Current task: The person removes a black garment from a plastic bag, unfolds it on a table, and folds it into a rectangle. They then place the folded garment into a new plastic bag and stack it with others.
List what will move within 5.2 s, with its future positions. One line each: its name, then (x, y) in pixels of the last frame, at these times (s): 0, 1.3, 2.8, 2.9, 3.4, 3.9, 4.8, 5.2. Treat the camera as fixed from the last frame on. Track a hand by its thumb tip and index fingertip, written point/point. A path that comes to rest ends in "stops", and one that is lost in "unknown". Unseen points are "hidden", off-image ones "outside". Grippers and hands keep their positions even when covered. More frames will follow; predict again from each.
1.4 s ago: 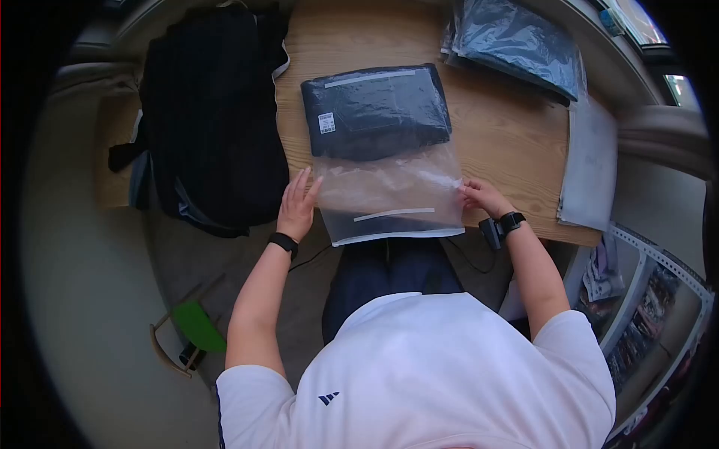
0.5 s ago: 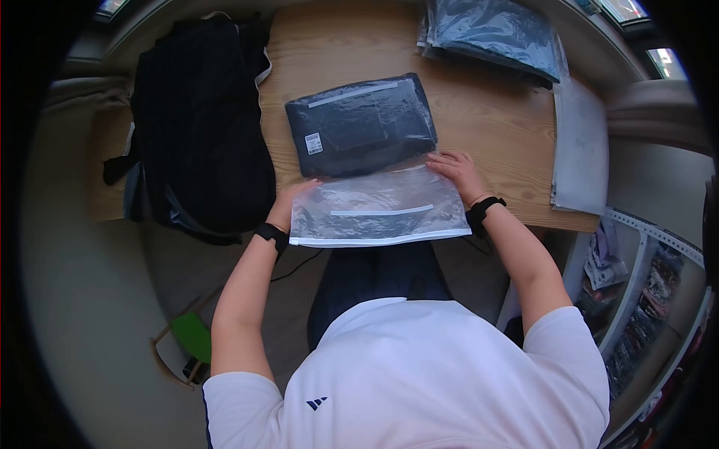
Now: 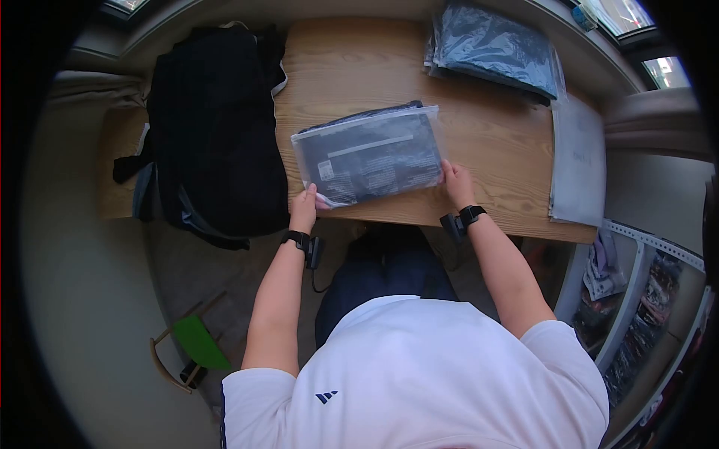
dark garment in clear zip bag: (368, 155) (364, 148) (366, 145) (366, 144) (369, 147) (369, 152) (362, 144) (352, 149)
left hand: (312, 184)/(322, 199) (349, 173)/(351, 145) (357, 175)/(352, 145) (355, 175)/(351, 145) unknown
right hand: (443, 161)/(440, 177) (390, 153)/(382, 132) (386, 160)/(378, 138) (388, 160)/(381, 138) (431, 106)/(429, 113) (433, 108)/(433, 114) (296, 139)/(299, 137) (323, 125)/(327, 124)

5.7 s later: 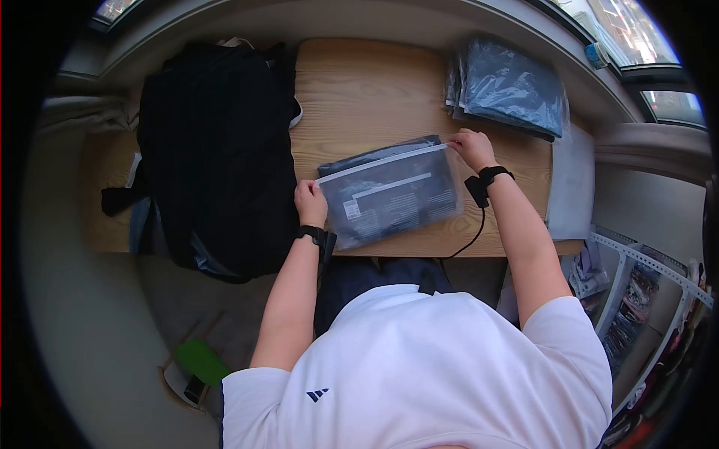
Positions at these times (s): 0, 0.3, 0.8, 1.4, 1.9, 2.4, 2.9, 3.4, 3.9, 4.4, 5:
dark garment in clear zip bag: (386, 193) (390, 191) (388, 184) (409, 191) (396, 194) (388, 161) (399, 202) (476, 169) (528, 89) (520, 82) (519, 80)
left hand: (314, 183)/(313, 184) (312, 189)/(308, 184) (369, 242)/(376, 218) (354, 219)/(362, 196) (324, 234)/(328, 196) (340, 199)/(323, 182) (359, 231)/(348, 212) (433, 197)/(425, 172) (511, 88)/(499, 69) (490, 79)/(471, 61) (326, 138)/(290, 127)
right hand: (449, 144)/(451, 144) (462, 144)/(461, 141) (452, 213)/(434, 199) (477, 199)/(478, 178) (449, 187)/(448, 169) (449, 177)/(451, 162) (454, 222)/(451, 200) (538, 210)/(543, 188) (584, 126)/(586, 118) (539, 111)/(551, 94) (526, 145)/(542, 128)

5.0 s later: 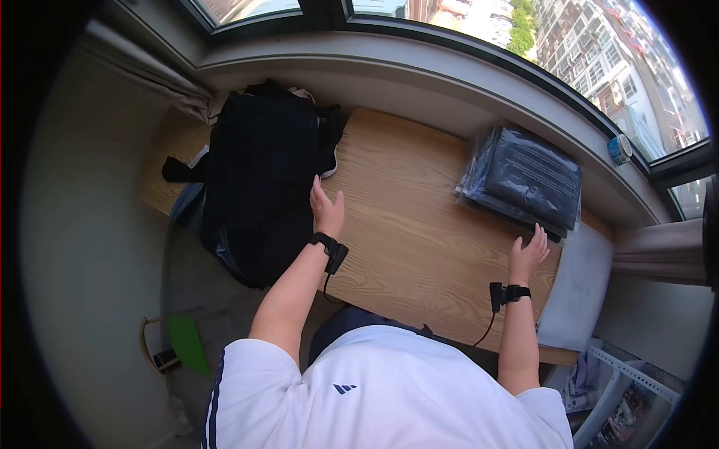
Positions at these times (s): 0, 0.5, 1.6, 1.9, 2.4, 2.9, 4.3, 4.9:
black sweatpants: (264, 180) (264, 180) (265, 213) (282, 219) (289, 231) (340, 323) outside (385, 442)
left hand: (340, 193)/(316, 175) (239, 212)/(219, 215) (202, 207)/(201, 199) (241, 157)/(226, 139) (250, 180)/(243, 167) (284, 314)/(276, 302) outside outside
right hand: (521, 239)/(539, 224) (404, 217)/(404, 201) (309, 176)/(317, 179) (313, 211)/(320, 206) (328, 248)/(334, 238) (400, 377)/(405, 359) outside outside

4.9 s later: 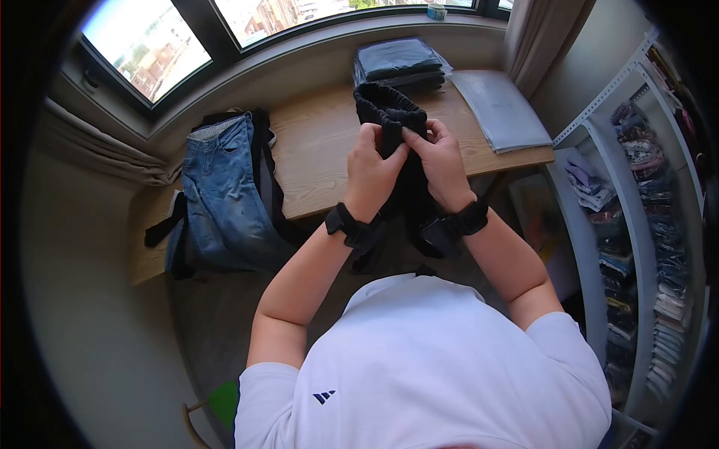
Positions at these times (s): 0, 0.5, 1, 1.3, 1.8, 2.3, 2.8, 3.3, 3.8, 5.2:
black sweatpants: (402, 180) (411, 195) (410, 207) (420, 206) (445, 138) (356, 124) (423, 161) (414, 138) (396, 129) (421, 127)
left hand: (405, 142)/(389, 135) (415, 161)/(401, 133) (398, 183)/(404, 117) (404, 170)/(400, 134) (400, 99)/(406, 47) unknown
right hand: (408, 129)/(411, 122) (407, 145)/(413, 130) (416, 183)/(414, 156) (440, 174)/(440, 141) (456, 223)/(459, 209) (446, 207)/(459, 183) (523, 197)/(524, 193) (551, 136)/(553, 134) (501, 95)/(505, 92) (511, 92)/(511, 94)

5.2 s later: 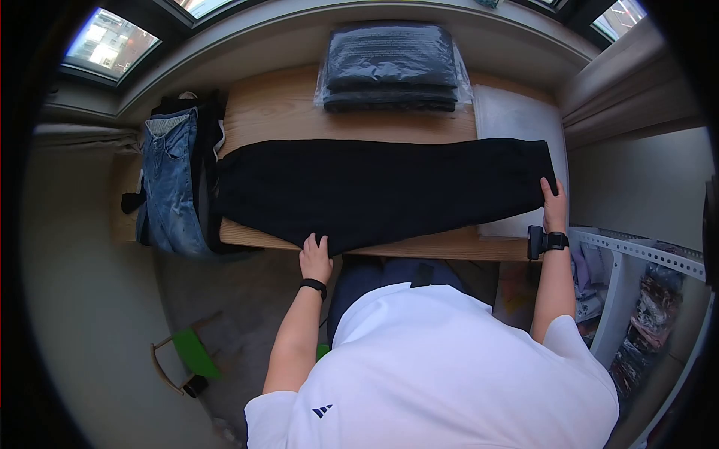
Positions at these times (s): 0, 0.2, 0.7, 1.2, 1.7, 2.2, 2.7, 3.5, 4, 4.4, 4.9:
black sweatpants: (376, 191) (375, 188) (362, 192) (366, 185) (379, 183) (392, 178) (391, 181) (357, 181) (340, 184) (336, 187) (339, 172)
left hand: (327, 259)/(323, 237) (332, 261)/(329, 239) (333, 261)/(330, 244) (332, 256)/(330, 237) (333, 254)/(331, 236) (331, 250)/(332, 234) (335, 253)/(333, 239) (333, 246)/(334, 241) (292, 236)/(298, 215) (259, 225)/(263, 213) (265, 197)/(262, 201)
right hand: (543, 178)/(543, 174) (548, 188)/(553, 188) (407, 151)/(412, 142) (412, 144)/(418, 131) (524, 163)/(523, 157) (525, 151)/(529, 150) (526, 168)/(531, 167) (388, 238)/(374, 219) (360, 235)/(350, 220) (382, 233)/(369, 220) (386, 193)/(396, 189)

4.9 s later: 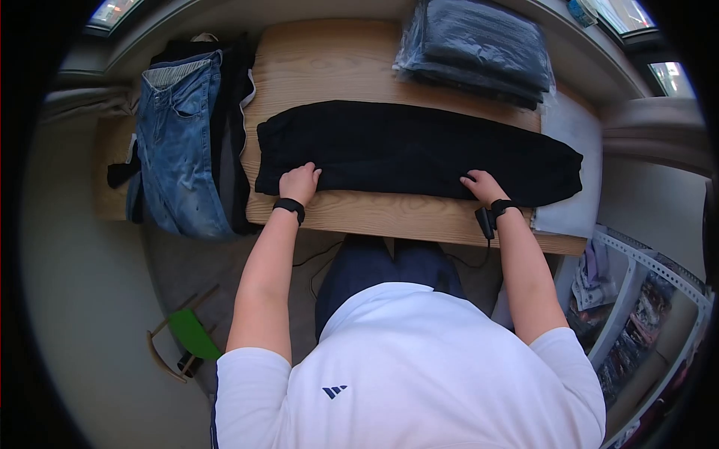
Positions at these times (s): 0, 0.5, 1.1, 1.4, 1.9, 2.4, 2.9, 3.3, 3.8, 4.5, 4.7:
black sweatpants: (416, 150) (430, 152) (446, 159) (460, 158) (421, 149) (398, 150) (388, 150) (386, 149) (376, 150) (377, 146) (385, 146)
left hand: (319, 170)/(312, 174) (421, 188)/(423, 163) (423, 188)/(424, 161) (424, 187)/(424, 160) (423, 188)/(424, 161) (423, 190)/(421, 168) (394, 201)/(401, 177) (303, 193)/(306, 173) (273, 176)/(275, 169) (273, 161)/(269, 161) (272, 153)/(269, 151)
right hand: (461, 180)/(467, 175) (462, 181)/(465, 181) (563, 194)/(563, 198) (574, 179)/(567, 176) (476, 184)/(486, 177) (438, 182)/(437, 154) (429, 186)/(424, 156) (427, 188)/(423, 156) stops

